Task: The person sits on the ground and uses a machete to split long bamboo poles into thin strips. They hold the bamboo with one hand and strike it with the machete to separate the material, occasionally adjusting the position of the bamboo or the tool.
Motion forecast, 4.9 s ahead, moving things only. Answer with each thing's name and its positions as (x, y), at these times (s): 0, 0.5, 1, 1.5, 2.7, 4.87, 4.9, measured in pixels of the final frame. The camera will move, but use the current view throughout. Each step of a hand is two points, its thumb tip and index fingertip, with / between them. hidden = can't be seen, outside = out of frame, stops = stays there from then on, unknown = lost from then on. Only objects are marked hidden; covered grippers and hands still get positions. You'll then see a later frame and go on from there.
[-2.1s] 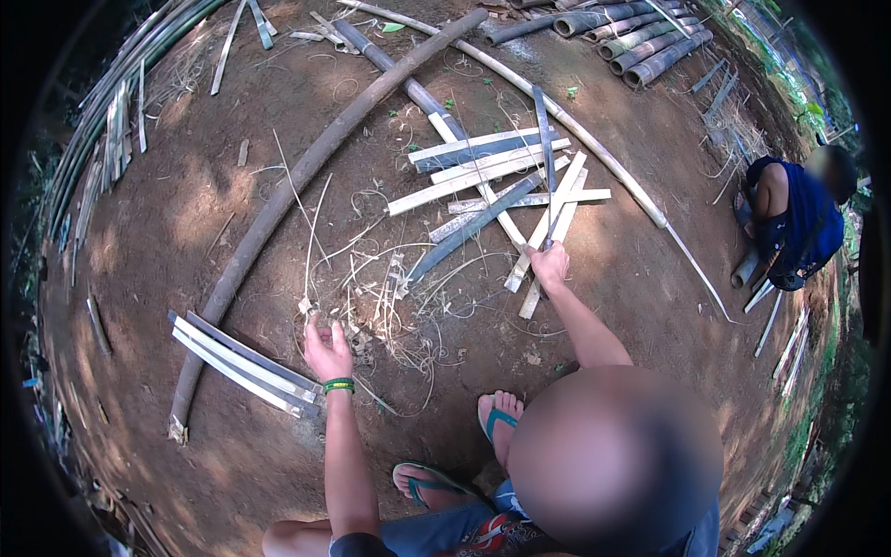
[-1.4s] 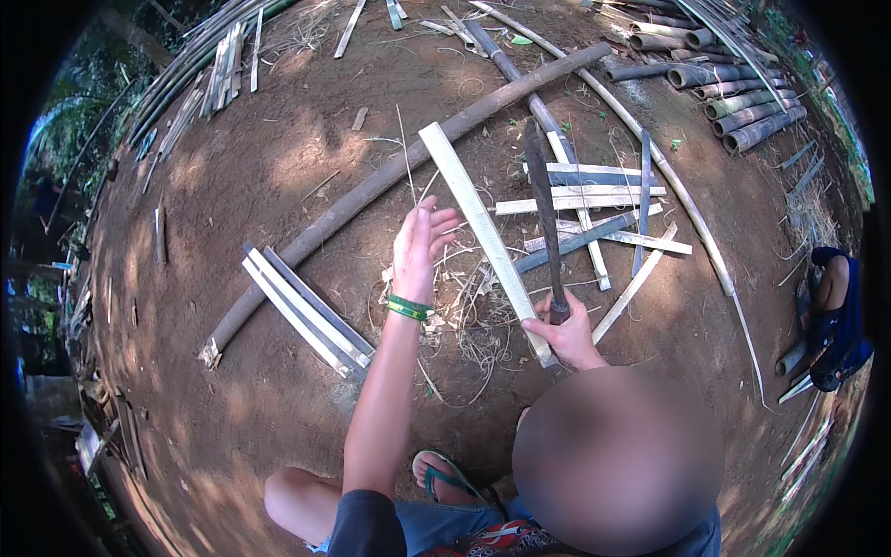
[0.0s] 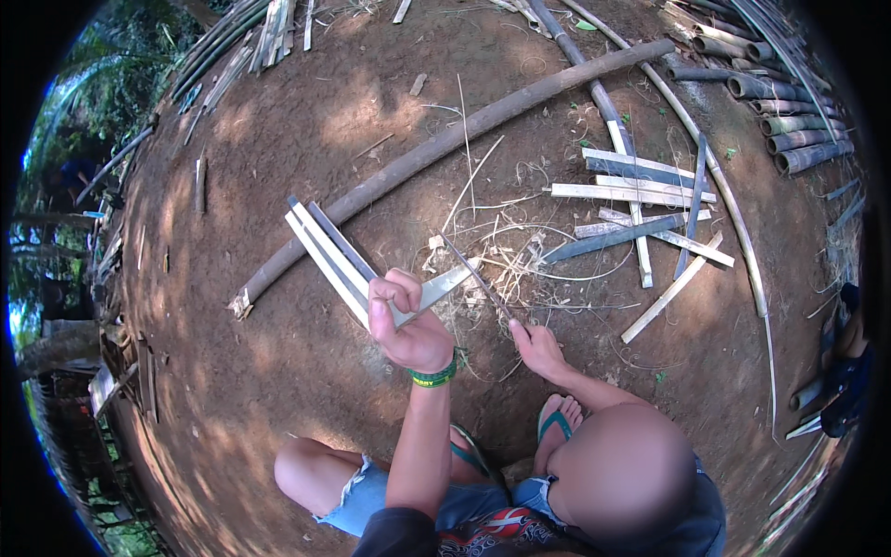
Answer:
machete: (480, 283) (493, 295) (491, 299) (511, 277) (487, 287) stops
bamboo strip, pale with a green back: (429, 292) (429, 292) (418, 291) (416, 283) (390, 254) stops
left hand: (372, 301)/(402, 310) (379, 300)/(412, 308) (365, 300)/(398, 305) (354, 279)/(388, 285) (323, 231)/(346, 250) (316, 228)/(346, 261) (317, 227)/(346, 260)
right hand: (516, 323)/(522, 342) (524, 330)/(531, 349) (522, 331)/(531, 352) (533, 336)/(536, 346) (510, 330)/(517, 345) stops

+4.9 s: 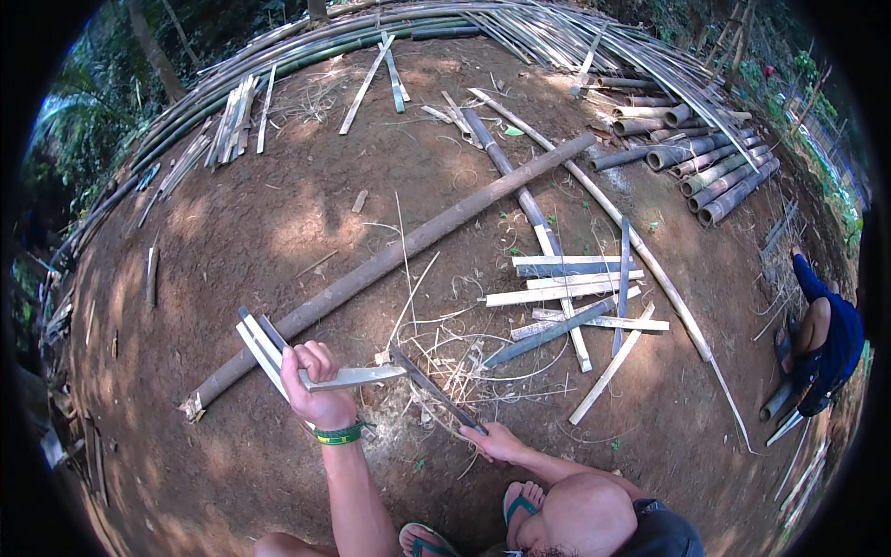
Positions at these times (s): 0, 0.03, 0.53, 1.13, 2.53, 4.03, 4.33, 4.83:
machete: (439, 393) (438, 392) (438, 393) (437, 389) (437, 394) (428, 346) (458, 399) (458, 403)
bamboo strip, pale with a green back: (354, 376) (353, 376) (340, 379) (339, 389) (337, 387) (354, 390) (358, 381) (350, 395)
left hand: (283, 348)/(311, 379) (284, 347)/(312, 378) (261, 358)/(303, 385) (286, 358)/(314, 384) (272, 365)/(303, 386) (298, 363)/(324, 385) (286, 340)/(312, 363) (276, 377)/(302, 396)
right hand: (464, 429)/(483, 447) (464, 429)/(484, 447) (466, 432)/(481, 446) (466, 428)/(478, 441) (468, 437)/(485, 444) (472, 424)/(490, 431) (490, 431)/(500, 432) (483, 430)/(496, 434)

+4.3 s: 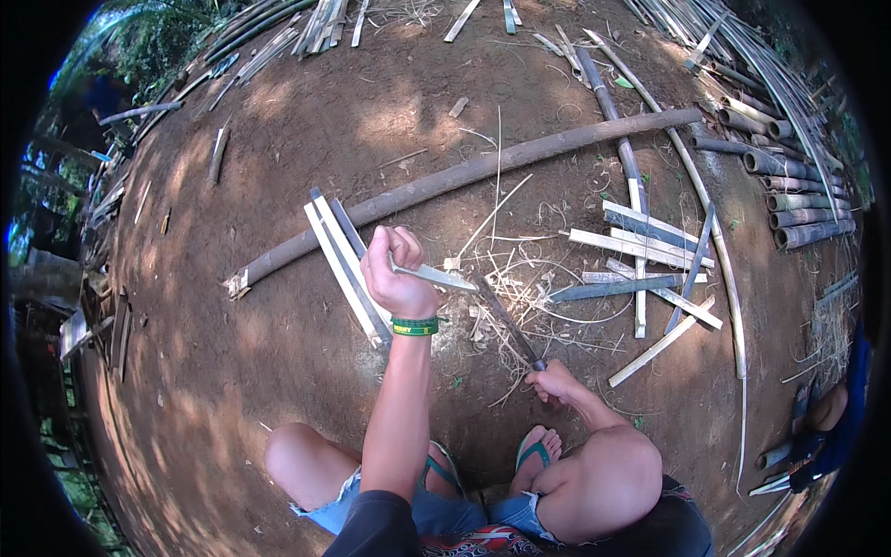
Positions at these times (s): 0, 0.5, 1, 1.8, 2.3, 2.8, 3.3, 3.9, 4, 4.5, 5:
machete: (511, 326) (511, 329) (510, 186) (551, 122) (529, 118) (578, 90) (533, 113) (402, 253) (372, 311) (369, 294) (365, 360)
bamboo strip, pale with a green back: (436, 276) (421, 290) (342, 280) (503, 265) (475, 255) (427, 253) (420, 241) (399, 247) (403, 252) (379, 251) (386, 254)
left hand: (369, 219)/(391, 247) (346, 257)/(369, 283) (248, 272)/(287, 301) (465, 327)/(475, 303) (467, 303)/(477, 286) (429, 300)/(441, 304) (430, 288)/(442, 304) (398, 293)/(412, 268) (401, 296)/(403, 265) (377, 317)/(380, 274) (387, 329)/(384, 281)
right hand: (532, 366)/(541, 370) (527, 363)/(537, 371) (520, 263)/(526, 269) (521, 211)/(534, 210) (533, 205)/(546, 223) (566, 180)/(576, 208) (547, 215)/(564, 232) (482, 299)/(510, 302) (471, 329)/(489, 325) (475, 297)/(489, 292) (465, 325)/(479, 321)

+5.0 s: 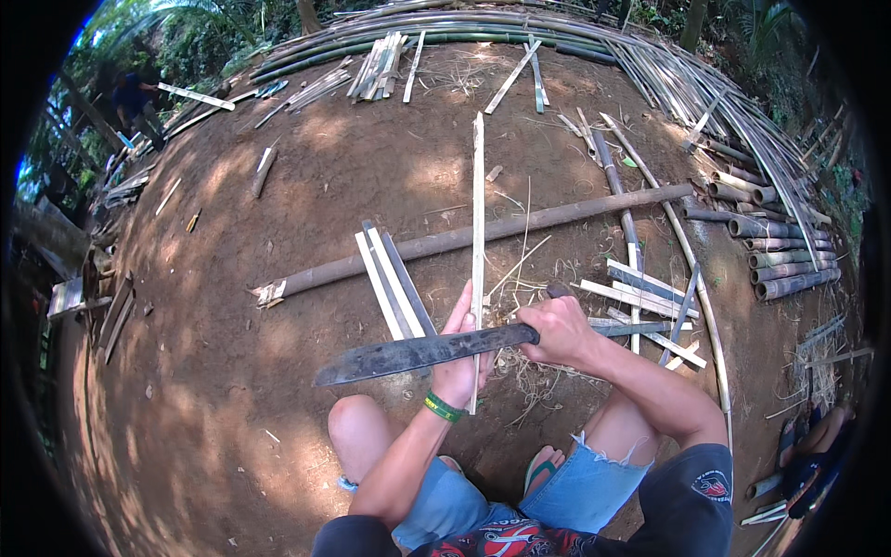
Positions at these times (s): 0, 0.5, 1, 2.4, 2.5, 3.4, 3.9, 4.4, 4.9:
machete: (434, 351) (513, 217) (617, 174) (460, 328) (504, 233) (532, 235) (456, 330) (478, 266) (526, 222)
bamboo strip, pale with a green back: (477, 262) (509, 286) (507, 294) (488, 272) (499, 293) (503, 290) (501, 274) (496, 277) (513, 300)
left hand: (473, 316)/(467, 285) (490, 339)/(496, 311) (485, 337)/(500, 316) (488, 335)/(492, 315) (494, 347)/(499, 323) (499, 345)/(495, 315) (518, 349)/(498, 302) (516, 350)/(496, 301) (518, 376)/(507, 326)
right hand: (522, 325)/(531, 324) (574, 265)/(580, 267) (610, 241)/(615, 250) (539, 311)/(547, 304) (569, 260)/(576, 261) (585, 278)/(591, 280) (535, 330)/(544, 325) (545, 286)/(556, 284) (574, 269)/(582, 271)

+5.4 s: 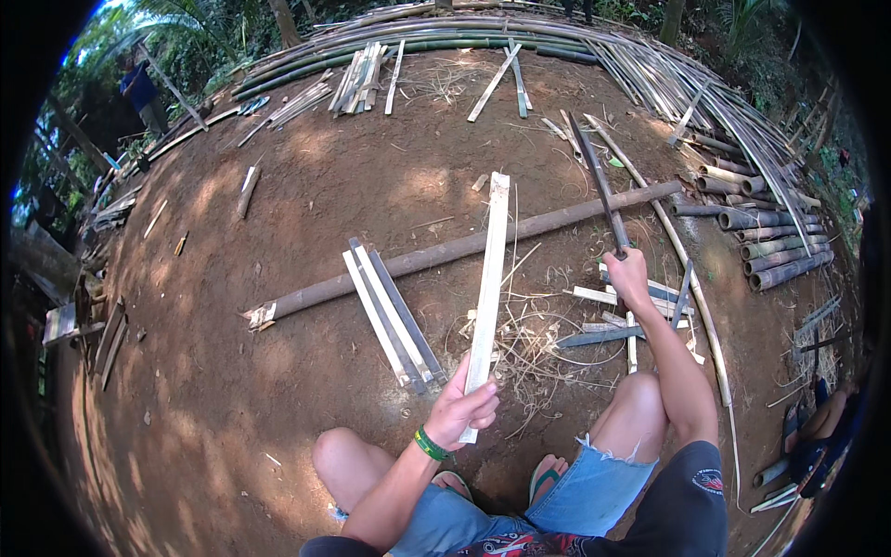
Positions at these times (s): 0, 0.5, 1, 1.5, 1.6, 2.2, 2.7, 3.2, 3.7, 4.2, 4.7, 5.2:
machete: (600, 188) (470, 300) (490, 271) (568, 195) (561, 199) (489, 253) (488, 258) (612, 191) (483, 270) (437, 369) (433, 362) (438, 331)
bamboo strip, pale with a green back: (487, 306) (489, 299) (497, 306) (522, 301) (525, 306) (489, 295) (503, 294) (516, 305) (462, 298) (480, 304) (468, 292) (466, 296)
left hand: (495, 390)/(486, 344) (499, 382)/(492, 338) (498, 402)/(495, 354) (498, 373)/(516, 352) (508, 375)/(528, 352) (485, 356)/(482, 329) (494, 372)/(488, 344) (490, 380)/(497, 351) (469, 343)/(462, 320) (468, 342)/(470, 322) (466, 349)/(458, 323) (466, 352)/(458, 323)
right hand: (608, 257)/(610, 262) (546, 311)/(556, 304) (567, 286)/(573, 280) (562, 245)/(543, 259) (557, 252)/(539, 261) (545, 298)/(559, 304) (554, 295)/(564, 292) (615, 237)/(623, 236) (535, 310)/(554, 315) (521, 361)/(529, 356) (521, 355)/(528, 345) (527, 331)/(535, 326)

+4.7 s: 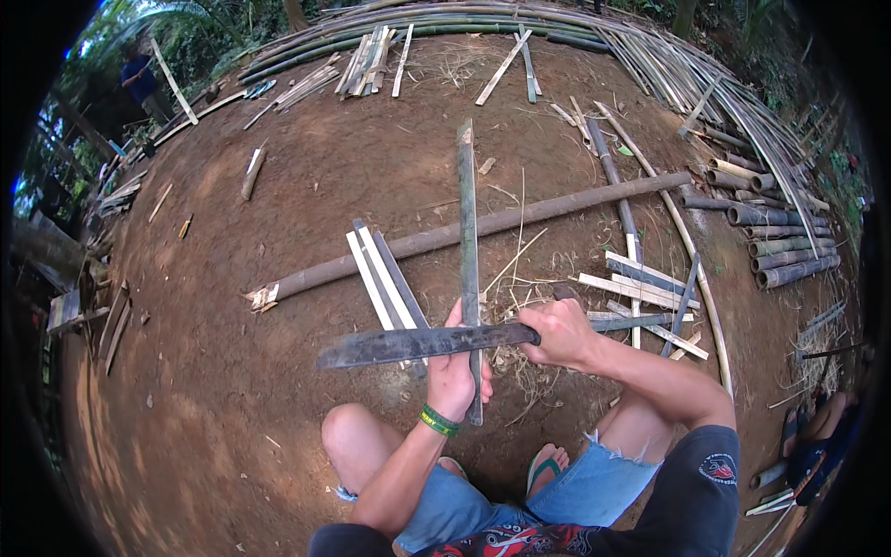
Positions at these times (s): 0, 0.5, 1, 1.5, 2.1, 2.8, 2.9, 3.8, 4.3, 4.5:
machete: (434, 343) (440, 310) (497, 230) (483, 302) (541, 204) (455, 295) (459, 285) (479, 379) (506, 362) (489, 333)
bamboo strip, pale with a green back: (471, 272) (468, 275) (496, 294) (506, 306) (502, 339) (439, 353) (449, 342) (479, 384) (473, 372) (466, 365)
left hand: (467, 329)/(460, 303) (467, 332)/(460, 303) (478, 348)/(476, 317) (492, 355)/(495, 328) (496, 360)/(505, 364) (446, 350)/(454, 353) (452, 350)/(443, 331) (470, 399)/(473, 385) (461, 384)/(465, 370) (456, 374)/(458, 363)
right hand: (523, 338)/(530, 329) (531, 314)/(539, 309) (557, 264)/(563, 265) (568, 273)/(572, 267) (582, 272)/(587, 275) (476, 352)/(471, 343) (476, 349)/(472, 341) (527, 403)/(531, 404) (540, 397)/(546, 400) (525, 387)/(532, 392)

